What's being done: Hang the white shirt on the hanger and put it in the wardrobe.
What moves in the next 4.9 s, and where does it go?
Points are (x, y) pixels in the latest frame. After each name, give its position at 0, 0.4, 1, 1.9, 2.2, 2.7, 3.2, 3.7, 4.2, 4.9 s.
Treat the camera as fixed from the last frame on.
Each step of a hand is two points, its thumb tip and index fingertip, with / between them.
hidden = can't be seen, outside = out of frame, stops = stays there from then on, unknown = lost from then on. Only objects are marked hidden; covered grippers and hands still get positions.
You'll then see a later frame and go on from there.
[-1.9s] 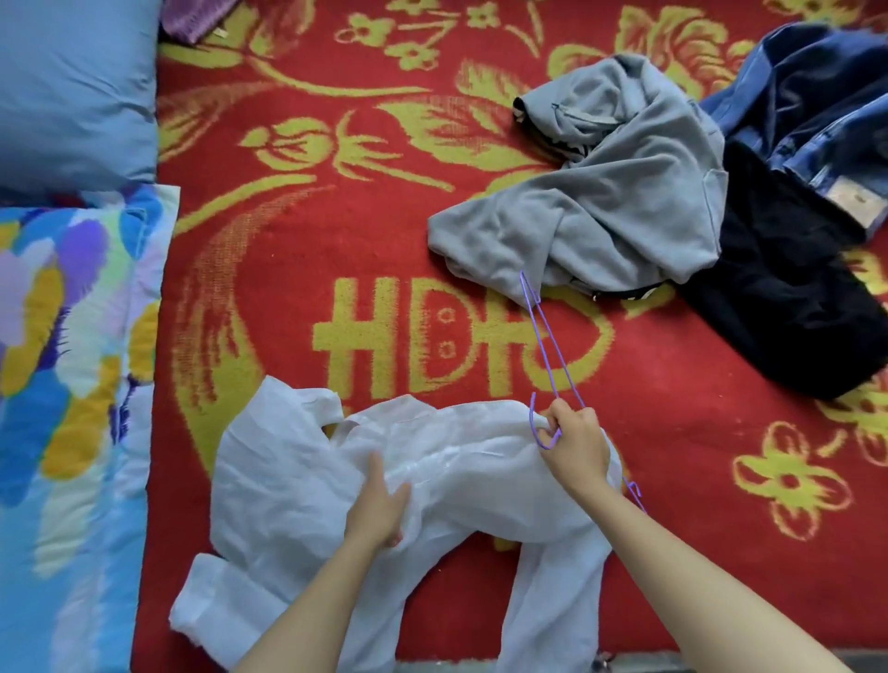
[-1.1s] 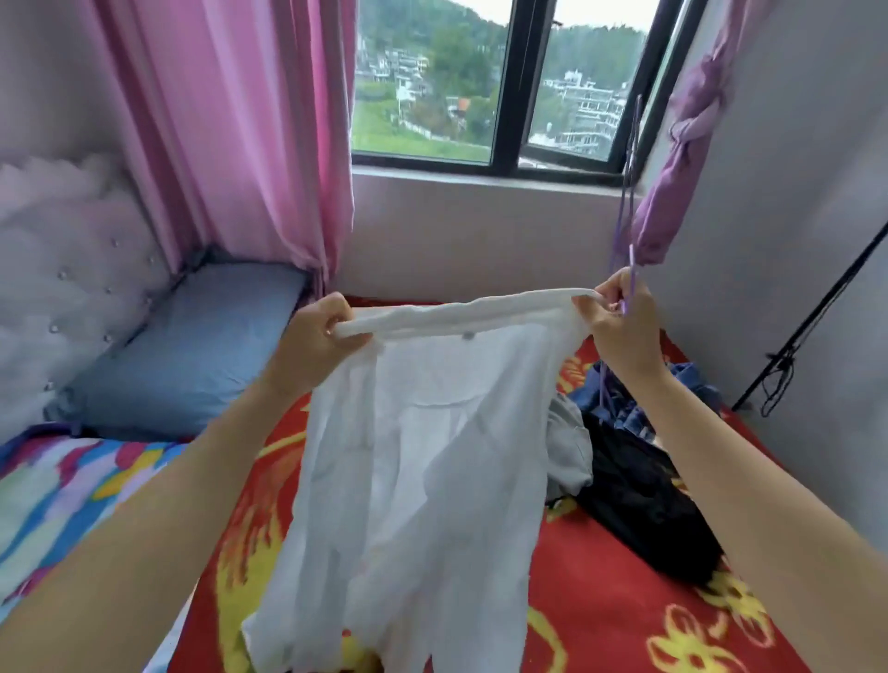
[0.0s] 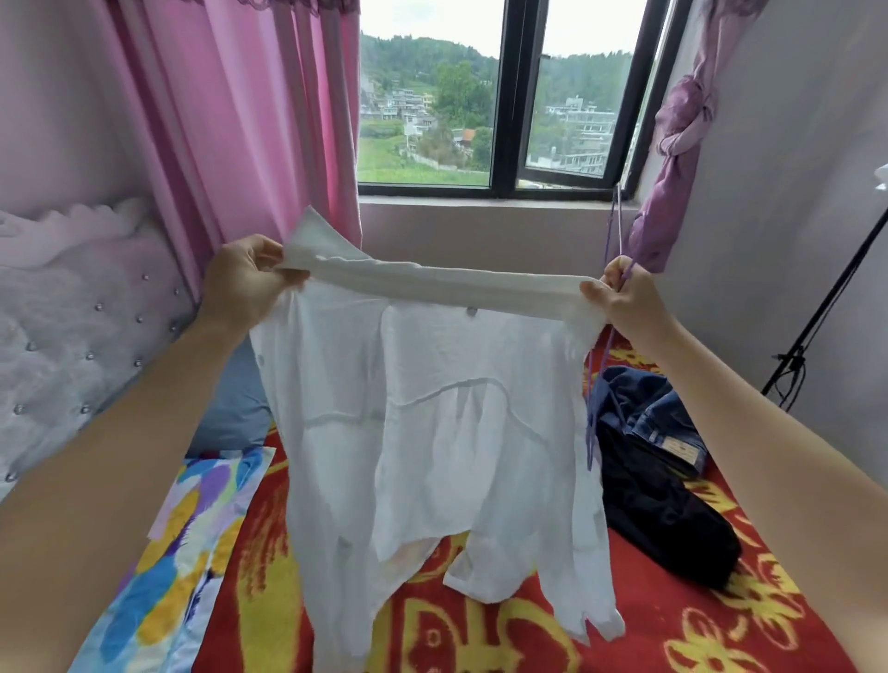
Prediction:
white collared shirt: (437, 423) (414, 440) (393, 399) (429, 516) (401, 518) (338, 497) (241, 456) (278, 537) (305, 548) (283, 610)
purple clothes hanger: (608, 319) (611, 337) (636, 313) (463, 337) (452, 354) (484, 456) (341, 452) (469, 366) (463, 425) (412, 486)
left hand: (310, 269)/(297, 258) (282, 283)/(256, 267) (232, 204)/(208, 239) (456, 356)/(445, 347) (401, 323)/(401, 336) (255, 273)/(278, 291) (73, 178)/(94, 188) (61, 427)/(55, 436) (148, 366)/(147, 353) (160, 402)/(171, 386)
right hand: (582, 281)/(611, 283) (556, 313)/(602, 298) (586, 277)/(634, 264) (426, 293)/(458, 269) (410, 304)/(439, 289) (417, 400)/(438, 411) (279, 447)/(311, 422) (412, 340)/(442, 319) (434, 404)/(452, 389) (421, 463)/(382, 459)

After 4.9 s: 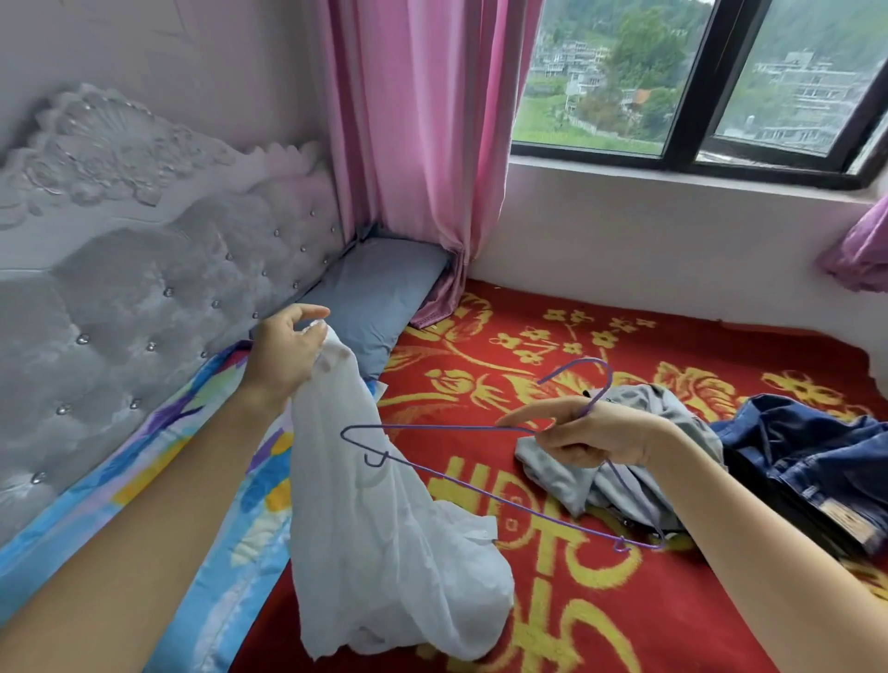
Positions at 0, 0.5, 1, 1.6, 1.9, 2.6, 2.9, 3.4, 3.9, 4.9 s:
white collared shirt: (382, 527) (402, 527) (392, 516) (357, 521) (346, 484) (327, 447) (322, 454) (384, 453) (406, 438) (386, 427)
purple clothes hanger: (520, 458) (478, 460) (455, 477) (425, 459) (440, 360) (316, 254) (340, 235) (301, 246) (366, 250) (382, 290)
left hand: (316, 319)/(326, 307) (373, 358)/(389, 344) (402, 461)/(410, 435) (381, 405)/(375, 404) (345, 316)/(369, 292) (245, 228)/(257, 214) (271, 221)/(276, 201) (220, 227)/(229, 213) (275, 219)/(275, 194) (296, 269)/(288, 243)
right hand: (533, 438)/(497, 422) (472, 437)/(444, 413) (470, 447)/(452, 438) (448, 435)/(445, 415) (541, 430)/(529, 433) (438, 455)/(429, 451) (398, 506)/(414, 509) (548, 388)/(560, 373) (628, 290)/(634, 305) (552, 300)/(553, 239)

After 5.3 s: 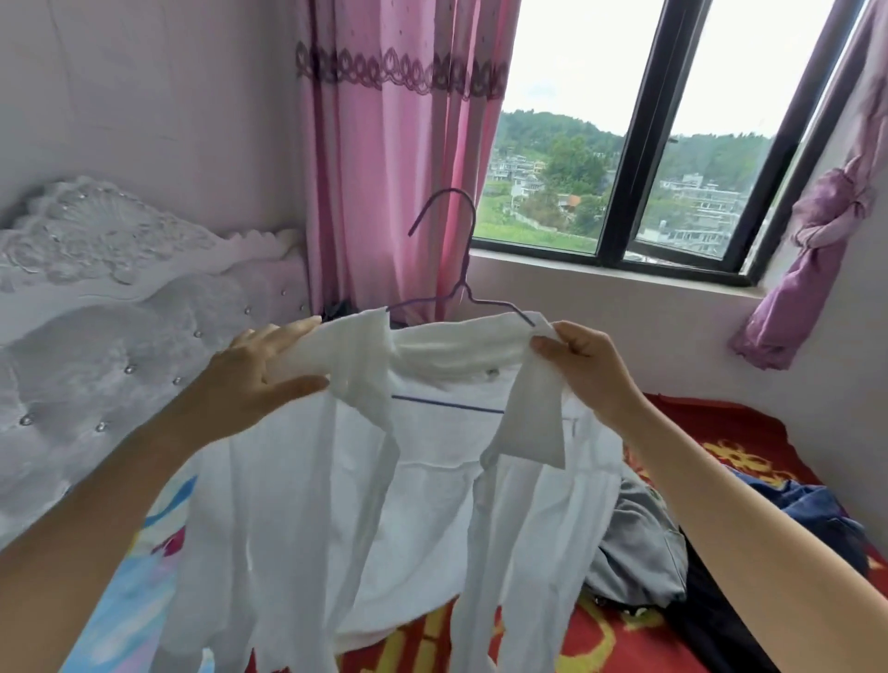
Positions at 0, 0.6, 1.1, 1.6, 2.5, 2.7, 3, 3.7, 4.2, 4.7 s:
white collared shirt: (402, 493) (349, 484) outside hidden hidden hidden hidden hidden hidden hidden
purple clothes hanger: (451, 354) (364, 322) (58, 538) hidden hidden hidden hidden hidden hidden hidden
left hand: (346, 378)/(332, 318) (186, 307)/(177, 296) outside unknown
right hand: (530, 342)/(537, 357) (465, 314)/(457, 324) (259, 461)/(276, 486) unknown

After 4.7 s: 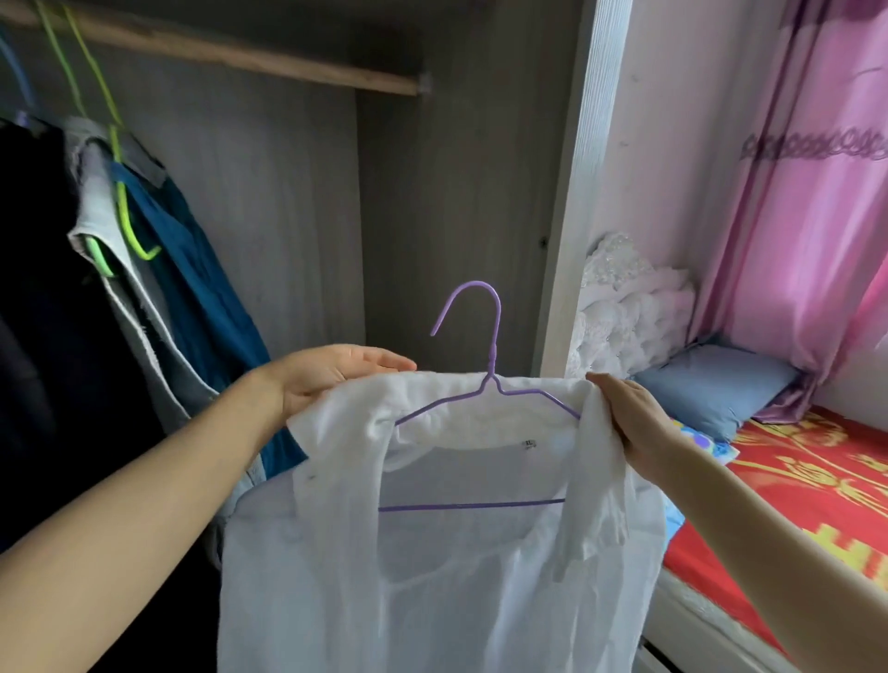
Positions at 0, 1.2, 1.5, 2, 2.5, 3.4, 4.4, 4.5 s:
white collared shirt: (444, 548) (422, 545) (408, 534) (409, 527) (291, 367) (123, 296) (144, 484) (144, 484)
purple clothes hanger: (486, 444) (445, 407) (432, 411) (466, 391) (362, 228) (116, 108) (106, 154) (106, 154)
left hand: (393, 382)/(417, 376) (307, 378)/(332, 385) (348, 397)/(326, 371) (281, 389)/(287, 368) (122, 240)/(104, 213) (51, 211)/(24, 152) (225, 359)/(222, 361) (255, 404)/(243, 414)
right hand: (577, 373)/(571, 395) (530, 377)/(530, 390) (520, 382)/(525, 403) (545, 360)/(536, 377) (428, 240)/(420, 225) (152, 117)/(174, 113) (284, 338)/(274, 362) (325, 358)/(313, 384)

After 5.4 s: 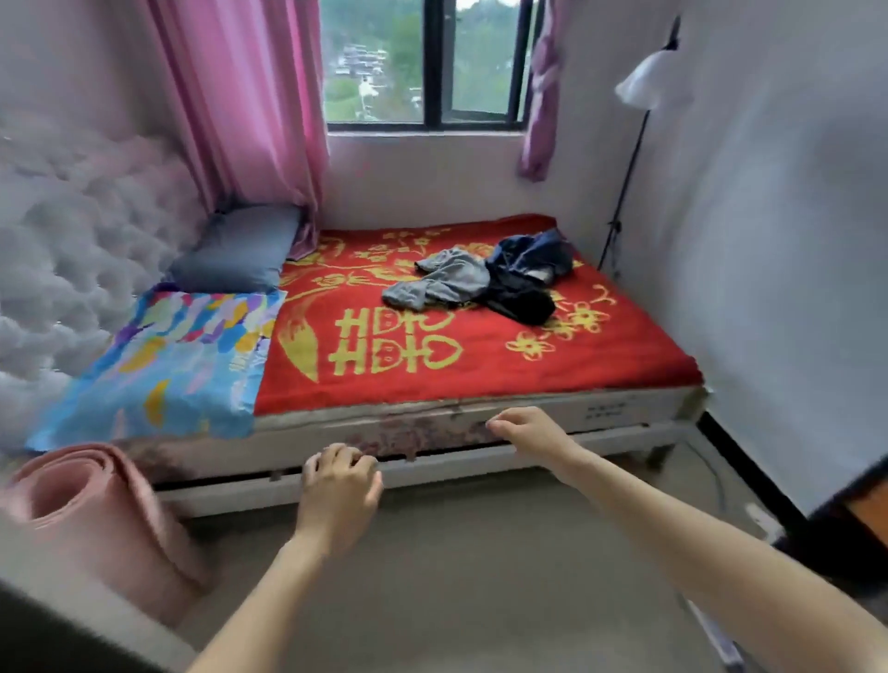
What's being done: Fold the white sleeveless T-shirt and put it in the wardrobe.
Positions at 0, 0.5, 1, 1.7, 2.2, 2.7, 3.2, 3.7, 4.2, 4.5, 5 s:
white sleeveless T-shirt: hidden hidden hidden hidden hidden (784, 478) (458, 377) (375, 346) (346, 300) (342, 292) (339, 259)
left hand: (373, 478)/(370, 480) (861, 637)/(883, 624) outside outside outside (740, 518)/(679, 411) (428, 363)/(428, 352) (310, 328)/(309, 328) (257, 252)/(255, 253) (261, 268)/(259, 268) (319, 225)/(311, 212)
right hand: (490, 422)/(491, 439) outside unknown

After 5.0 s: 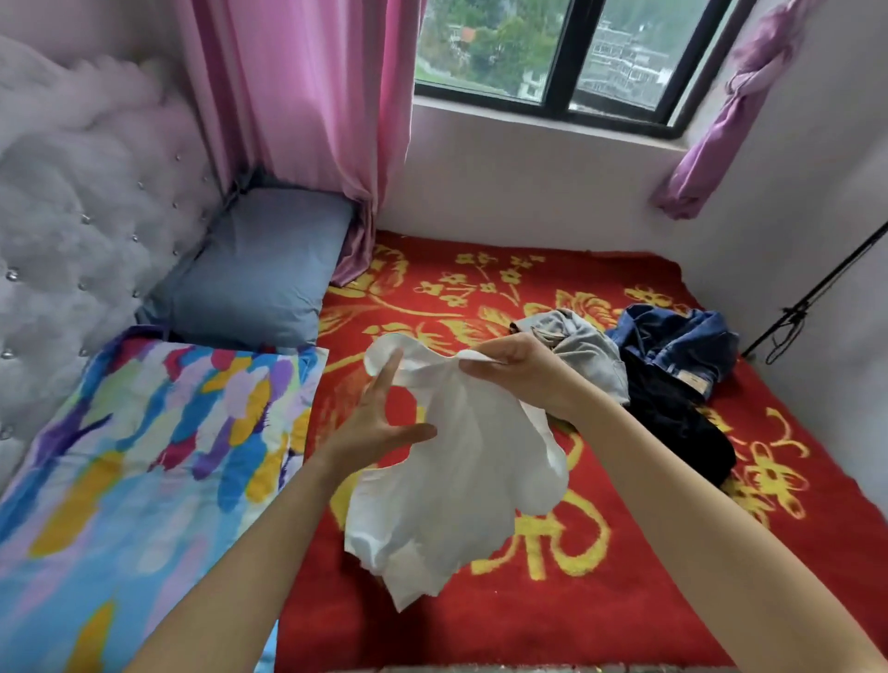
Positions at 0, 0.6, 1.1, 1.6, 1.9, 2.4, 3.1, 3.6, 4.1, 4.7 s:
white sleeveless T-shirt: (458, 465) (425, 445) (400, 401) (391, 458) (391, 458) (390, 460) (414, 414) (514, 410) (556, 415) (579, 426)
left hand: (443, 425)/(408, 349) (440, 316)/(431, 320) (375, 219)/(360, 233) (367, 542)/(357, 517) (363, 586)/(361, 555) (339, 547)/(338, 547) (334, 373)/(335, 371) (500, 446)/(487, 391) (476, 400)/(469, 392) (501, 420)/(494, 409)
right hand: (460, 364)/(471, 389) (487, 398)/(497, 357) (462, 397)/(465, 388) (471, 557)/(468, 558) (438, 580)/(428, 561) (465, 596)/(453, 580) (514, 338)/(505, 347) (564, 178)/(560, 189) (697, 224)/(688, 239) (744, 243)/(734, 260)

